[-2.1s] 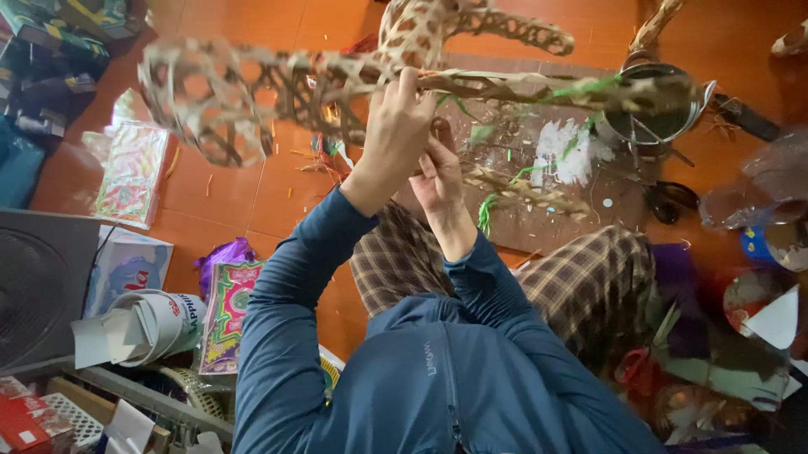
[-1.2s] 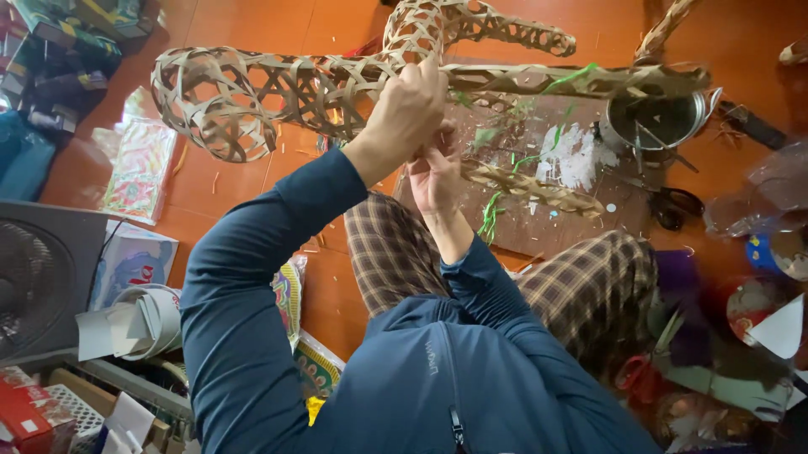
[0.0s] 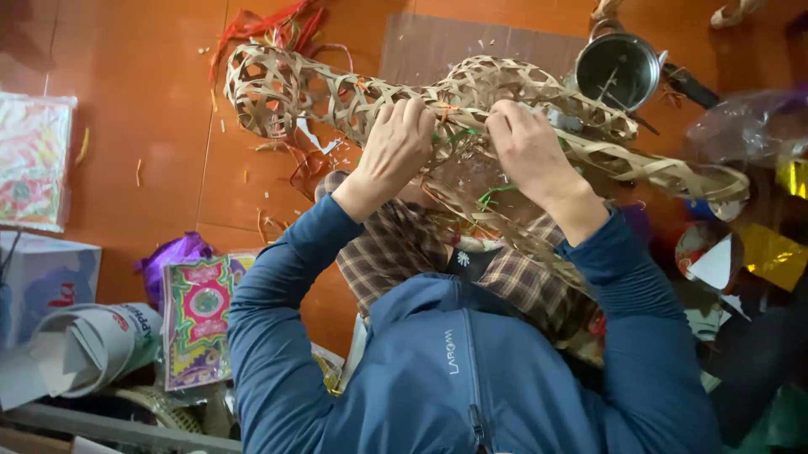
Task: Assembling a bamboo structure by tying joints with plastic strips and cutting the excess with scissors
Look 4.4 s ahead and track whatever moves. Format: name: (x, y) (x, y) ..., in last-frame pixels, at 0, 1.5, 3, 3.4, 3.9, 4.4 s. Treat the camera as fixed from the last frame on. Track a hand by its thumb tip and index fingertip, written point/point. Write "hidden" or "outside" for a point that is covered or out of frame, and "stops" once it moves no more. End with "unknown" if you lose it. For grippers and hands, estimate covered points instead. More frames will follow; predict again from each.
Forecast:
woven bamboo animal frame: (454, 107) (410, 182) (412, 183) (408, 185) (405, 173) (408, 109)
long green plastic strip: (486, 177) (494, 193) (496, 204) (490, 209) (486, 191) (452, 198)
left hand: (426, 124)/(426, 118) (415, 225)/(416, 222) (411, 234)/(415, 220) (412, 232)/(409, 228) (404, 217)/(403, 219) (402, 143)/(405, 142)
right hand: (486, 121)/(491, 120) (439, 247)/(441, 245) (433, 228)/(437, 225) (427, 251)/(424, 232) (421, 211)/(432, 217) (426, 130)/(429, 141)

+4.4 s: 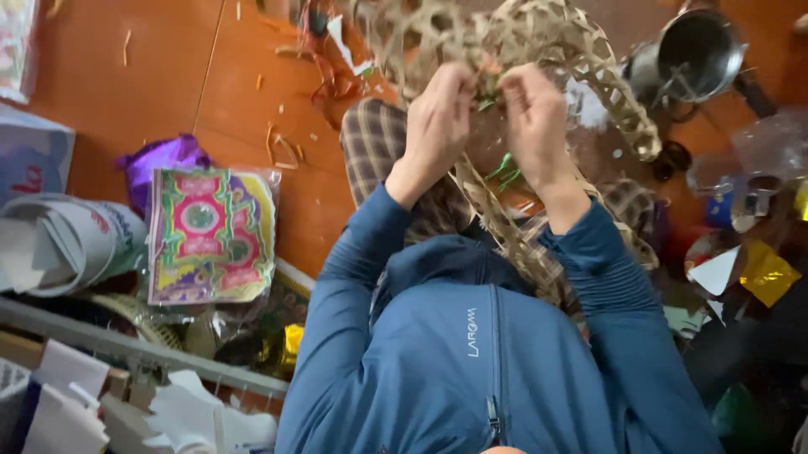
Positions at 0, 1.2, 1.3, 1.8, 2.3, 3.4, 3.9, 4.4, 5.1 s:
woven bamboo animal frame: (486, 44) outside outside outside outside outside outside outside outside
long green plastic strip: (505, 166) (571, 137) (570, 136) (583, 150) (564, 156) (543, 180) (556, 182) (567, 183) (578, 178)
left hand: (466, 87)/(470, 86) (595, 36)/(613, 21) (603, 38)/(623, 19) (618, 14)/(621, 16) (598, 20)/(605, 32) (586, 83)/(576, 84) (588, 80)/(585, 76) (570, 73)/(569, 72) (602, 52)/(615, 51)
right hand: (501, 78)/(495, 91) (625, 13)/outside (621, 10)/(622, 1) (620, 34)/(625, 29) (625, 24)/(630, 11) (644, 27)/(654, 25) (629, 47)/(640, 69) (652, 44)/(652, 48) (598, 59)/(600, 65)

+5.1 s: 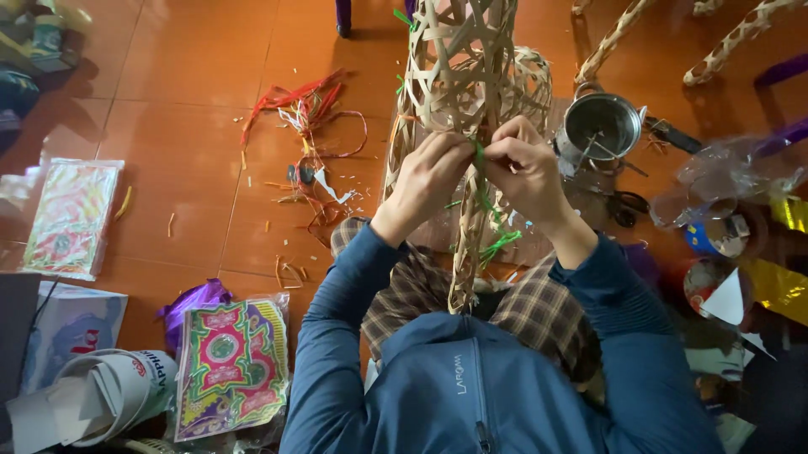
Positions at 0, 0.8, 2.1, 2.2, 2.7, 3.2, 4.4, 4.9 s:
woven bamboo animal frame: (467, 76) (462, 73) (467, 79) (478, 81) (478, 126) (472, 159) (479, 169) (463, 168)
long green plastic strip: (495, 233) (495, 234) (478, 242) stops
left hand: (470, 150)/(476, 147) (461, 144)/(463, 122) (447, 169)/(434, 148) (431, 178)/(384, 130) (444, 196)/(428, 173) (430, 195)/(425, 168) (435, 193)/(427, 158) (432, 205)/(415, 163)
right hand: (478, 155)/(479, 158) (472, 147)/(463, 139) (446, 247)/(459, 221) (457, 240)/(467, 220) (487, 180)/(505, 173) (491, 207)/(500, 188) (494, 208)/(504, 187) (614, 264)/(614, 256)

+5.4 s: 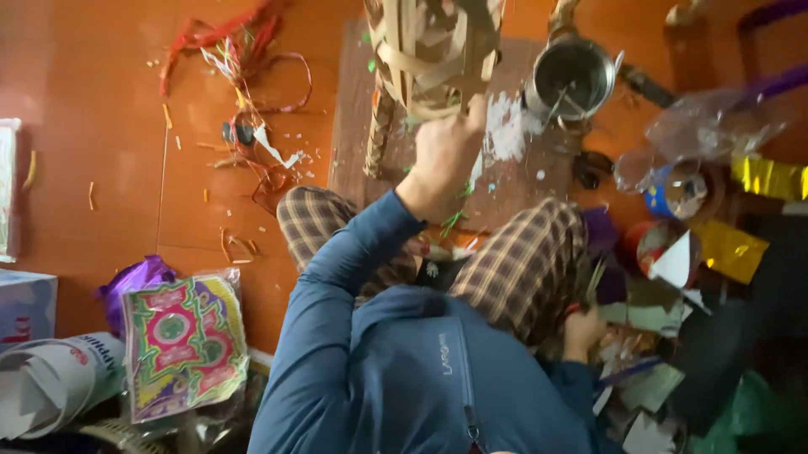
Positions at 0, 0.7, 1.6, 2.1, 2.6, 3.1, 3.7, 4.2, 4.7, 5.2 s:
woven bamboo animal frame: (429, 57) outside (472, 42) (503, 16) (468, 31) (455, 52) (447, 71) (460, 70) (462, 68) (471, 73)
long green plastic strip: (457, 212) (452, 200) (452, 196) (442, 195) stops
red-handled scissors: (583, 303) (593, 304) (557, 141) (609, 218) (588, 266) (575, 262) stops
left hand: (464, 113)/(467, 97) (488, 68)/(483, 60) (466, 160)/(473, 149) (411, 177)/(416, 167) (402, 134)/(396, 98) (405, 139)/(393, 100) (393, 132)/(381, 95) (393, 126)/(383, 90) (409, 124)/(401, 104) (394, 124)/(390, 96)
right hand: (581, 307)/(590, 302) (590, 300)/(594, 299) (537, 159)/(554, 141) (599, 189)/(580, 213) (594, 268)/(595, 271) (479, 150)/(503, 110) (448, 135)/(464, 116) (450, 143)/(465, 123) (399, 167)/(402, 134) (403, 113)/(403, 91)

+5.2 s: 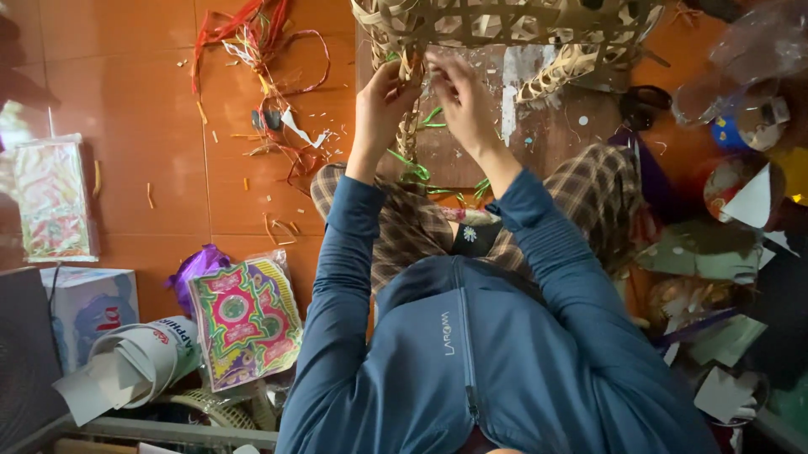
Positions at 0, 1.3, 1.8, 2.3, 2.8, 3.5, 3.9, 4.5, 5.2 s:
woven bamboo animal frame: (499, 25) (493, 20) (473, 49) (453, 56) stops
long green plastic strip: (432, 124) (432, 124) (432, 124) (432, 124) (436, 152) (420, 195) (432, 205) (491, 206) (461, 174)
short green plastic strip: hidden hidden hidden hidden hidden (428, 158) (430, 163) (439, 174) (439, 174)
left hand: (419, 92)/(412, 62) (417, 91)/(408, 60) (414, 98)/(404, 67) (378, 191)/(378, 188) (387, 189)/(383, 193) (444, 203)/(448, 215) (445, 221)/(442, 223) (401, 258)/(400, 258) (452, 196)/(461, 201)
right hand: (428, 78)/(425, 54) (421, 60)/(416, 74) (431, 76)/(419, 69) (446, 150)/(436, 144) (462, 170)/(468, 170) (452, 194)/(445, 198) (453, 160)/(445, 161) (610, 108)/(586, 116) (588, 118)/(560, 125)

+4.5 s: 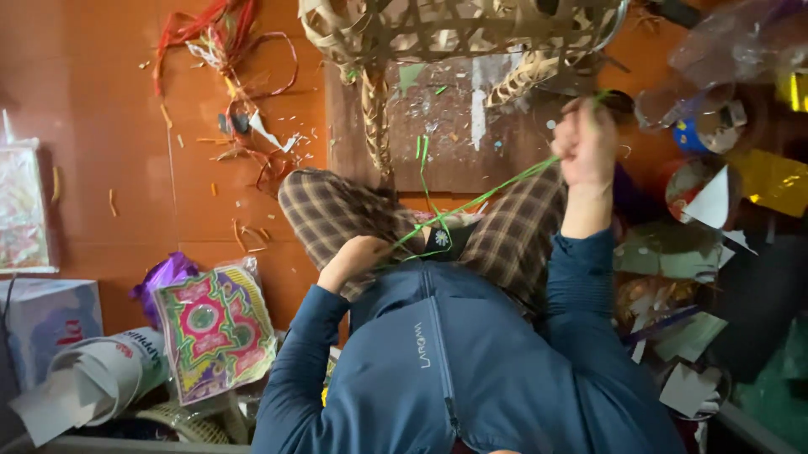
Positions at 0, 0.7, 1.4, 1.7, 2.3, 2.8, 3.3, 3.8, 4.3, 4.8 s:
woven bamboo animal frame: (461, 28) (461, 28) (461, 28) (461, 28) (461, 28) (411, 30) (439, 15) (457, 19) (460, 21) (456, 31)
long green plastic strip: (480, 199) (449, 167) (484, 200) (495, 184) stops
short green plastic strip: (424, 177) (424, 177) (424, 177) (413, 151) (413, 116) (364, 83) (367, 63) (384, 69) (385, 65) (382, 72)
left hand: (387, 253)/(386, 253) (437, 189)/(446, 194) (439, 220)/(447, 205) (405, 218)/(409, 203) (412, 128)/(417, 113) (382, 87)/(400, 77) (390, 75)/(394, 60) (392, 74)/(397, 60) (383, 78)/(390, 66) (375, 79)/(378, 64)
right hand: (594, 98)/(569, 106) (572, 108)/(545, 115) (508, 146)/(505, 131) (419, 163)/(424, 162) (444, 114)/(441, 108) (389, 71)/(382, 52) (394, 75)/(387, 57) (399, 77)/(392, 62) (394, 76)/(387, 62) (390, 83)/(381, 71)

